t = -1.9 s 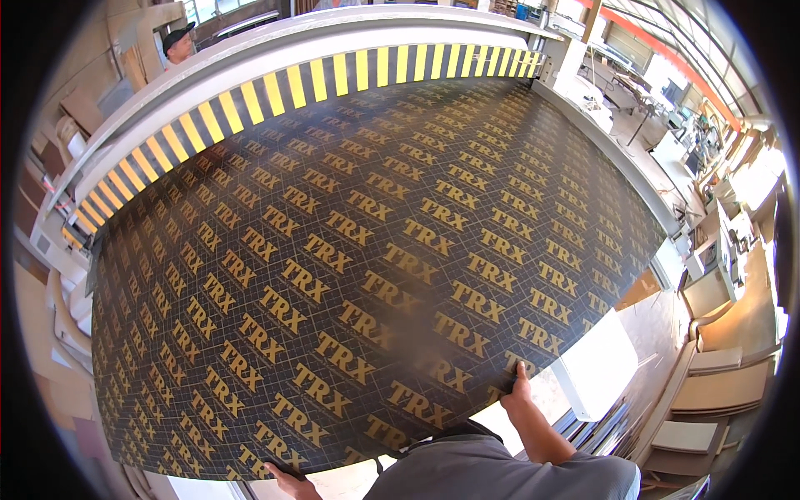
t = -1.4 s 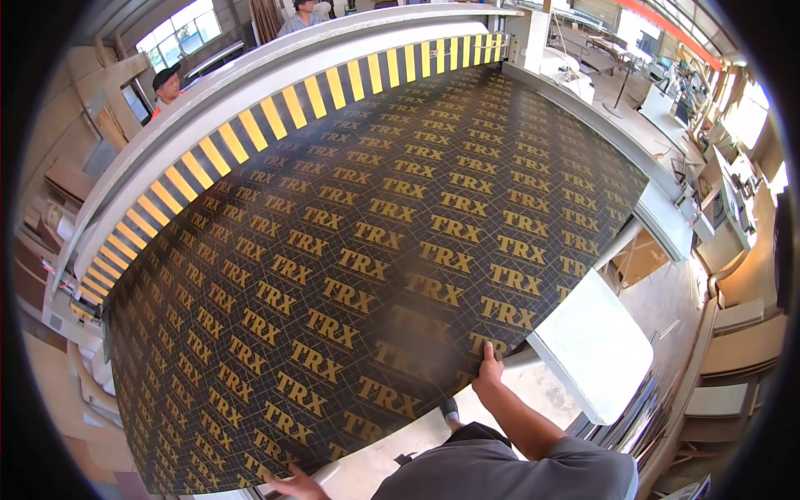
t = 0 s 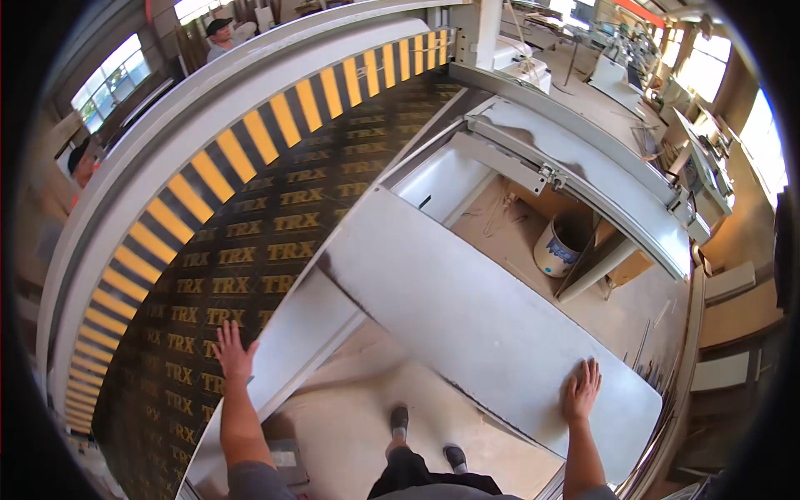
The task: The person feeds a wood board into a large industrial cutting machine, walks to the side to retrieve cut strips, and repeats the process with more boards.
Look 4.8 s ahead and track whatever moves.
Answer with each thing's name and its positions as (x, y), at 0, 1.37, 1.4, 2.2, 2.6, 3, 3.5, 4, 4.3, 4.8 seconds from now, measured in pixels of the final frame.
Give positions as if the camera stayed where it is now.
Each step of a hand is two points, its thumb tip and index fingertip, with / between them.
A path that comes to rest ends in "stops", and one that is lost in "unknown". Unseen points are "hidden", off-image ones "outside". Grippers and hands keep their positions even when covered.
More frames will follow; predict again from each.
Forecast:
black TRX-printed plywood board: (231, 262) hidden hidden (658, 321) (658, 321) (658, 321) hidden hidden hidden (423, 117)
left hand: (258, 343)/(233, 322) (673, 424)/(676, 407) (672, 425)/(675, 409) (657, 419)/(653, 416) (624, 400)/(615, 404) (525, 288)/(507, 278) (436, 234)/(416, 222) (429, 175)/(417, 160) (428, 162)/(419, 147) (420, 131)/(405, 120)
right hand: (575, 379)/(587, 361) outside outside (702, 314)/(698, 307) (669, 259)/(664, 253) (623, 217)/(618, 205) (582, 194)/(587, 181) (589, 180)/(597, 173) stops

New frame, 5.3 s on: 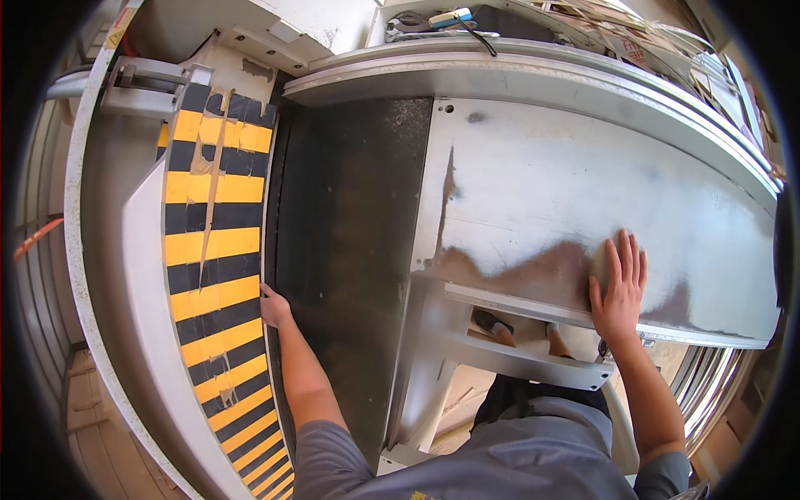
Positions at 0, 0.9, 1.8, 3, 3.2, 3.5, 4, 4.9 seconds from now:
black TRX-printed plywood board: (265, 300) (273, 291) (268, 436) (268, 436) (268, 436) (268, 436) (268, 436) hidden
left hand: (264, 281)/(255, 296) (286, 291)/(272, 297) (387, 411)/(366, 402) stops
right hand: (602, 278)/(614, 239) (601, 276)/(615, 237) (595, 251)/(605, 219) (593, 250)/(604, 217) (592, 252)/(603, 219) (593, 254)/(603, 220) (593, 255)/(603, 220) (601, 280)/(615, 239)

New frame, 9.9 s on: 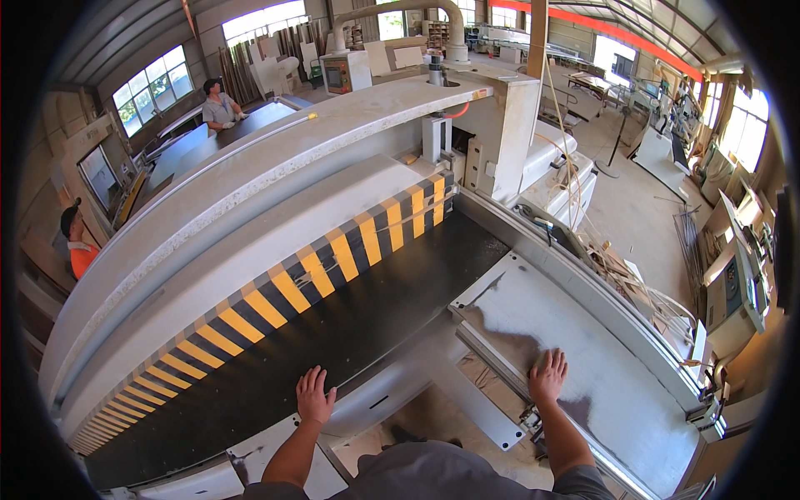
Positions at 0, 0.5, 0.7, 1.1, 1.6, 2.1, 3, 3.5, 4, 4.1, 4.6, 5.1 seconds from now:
long thin plywood strip: hidden hidden hidden hidden hidden hidden (453, 450) (648, 329) (774, 297) (778, 268) hidden hidden

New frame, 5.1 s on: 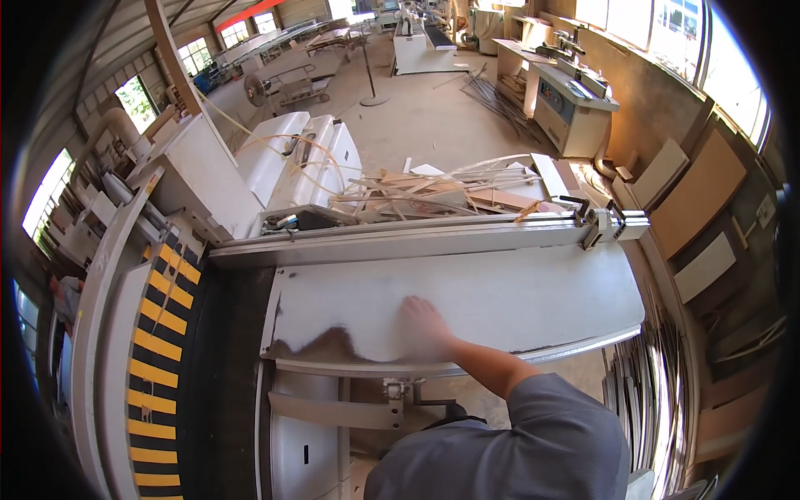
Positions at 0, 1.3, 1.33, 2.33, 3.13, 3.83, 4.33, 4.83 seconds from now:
black TRX-printed plywood board: (170, 445) (170, 445) (170, 445) (166, 449) (223, 479) outside outside (261, 495)
left hand: outside outside outside (304, 498)/(277, 485) (325, 358)/(293, 361) (328, 381)/(300, 383) (323, 378)/(293, 380) (303, 407)/(275, 420)
right hand: (409, 326)/(406, 306) (418, 320)/(414, 300) (419, 319)/(414, 299) (407, 319)/(404, 302) (416, 329)/(411, 311) (420, 338)/(415, 318) (465, 354)/(459, 337) (465, 350)/(456, 333)

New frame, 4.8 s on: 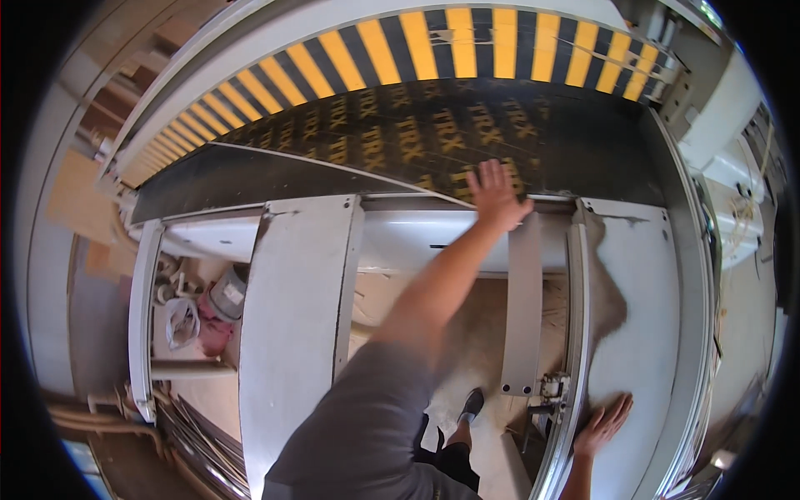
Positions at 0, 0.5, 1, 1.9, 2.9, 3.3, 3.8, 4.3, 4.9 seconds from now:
black TRX-printed plywood board: (400, 131) (321, 156) (266, 166) (282, 159) (249, 165) (209, 182) (207, 197) (219, 223) (262, 239)
left hand: (530, 199)/(502, 163) (282, 317)/(274, 284) (327, 188)/(311, 171) (279, 267)/(271, 241) (274, 293)/(287, 258) (259, 286)/(267, 252) (247, 292)/(252, 259) (248, 276)/(250, 246) (259, 259)/(259, 233)
right hand: (605, 407)/(626, 393) (605, 404)/(628, 389) (618, 400)/(625, 392) (459, 293)/(452, 289) (480, 306)/(485, 312) (389, 439)/(420, 460) unknown

